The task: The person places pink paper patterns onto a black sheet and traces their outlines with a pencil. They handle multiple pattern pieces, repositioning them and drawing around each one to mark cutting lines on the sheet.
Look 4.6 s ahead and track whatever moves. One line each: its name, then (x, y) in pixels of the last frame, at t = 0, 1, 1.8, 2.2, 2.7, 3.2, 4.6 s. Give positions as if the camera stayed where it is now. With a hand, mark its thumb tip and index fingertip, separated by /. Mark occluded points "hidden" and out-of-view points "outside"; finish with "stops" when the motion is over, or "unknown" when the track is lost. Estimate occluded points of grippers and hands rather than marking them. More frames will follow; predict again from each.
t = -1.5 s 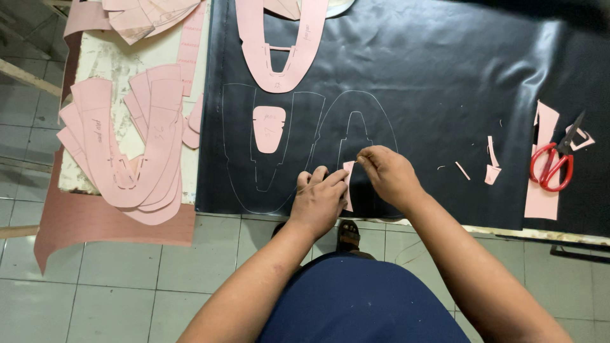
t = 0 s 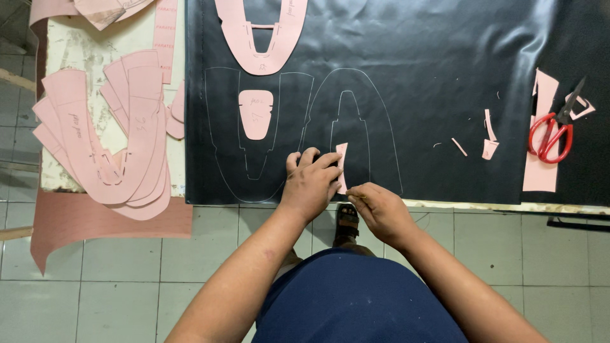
small narrow pink paper pattern: (341, 169) (341, 167) (340, 167) (350, 165) (355, 167) stops
small thin pencil: (348, 194) (343, 180) hidden hidden hidden hidden hidden
left hand: (337, 184)/(338, 174) (340, 191)/(338, 173) (331, 189)/(334, 150) (334, 191)/(338, 159) (346, 192)/(351, 163) (351, 191)/(353, 161) (354, 193)/(353, 165)
right hand: (351, 199)/(350, 195) (346, 183)/(346, 178) (342, 188)/(347, 151) (351, 189)/(361, 157) (360, 191)/(362, 174) (368, 188)/(373, 158) (362, 195)/(360, 169)

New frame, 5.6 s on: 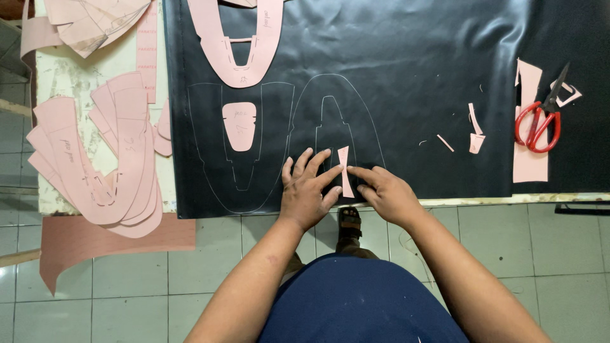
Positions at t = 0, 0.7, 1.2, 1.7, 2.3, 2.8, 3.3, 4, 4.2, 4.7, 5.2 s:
left hand: (340, 191)/(342, 169) (341, 194)/(342, 169) (342, 195)/(342, 169) (343, 196)/(342, 168) (338, 189)/(325, 153) (185, 157)/(174, 148) (193, 161)/(181, 152) (196, 165)/(184, 155) stops
right hand: (360, 188)/(350, 168) (354, 195)/(347, 168) (354, 195)/(347, 169) (354, 196)/(348, 169) (407, 152)/(406, 140) (420, 146)/(427, 141) (425, 146)/(433, 144) (418, 156)/(433, 140) stops

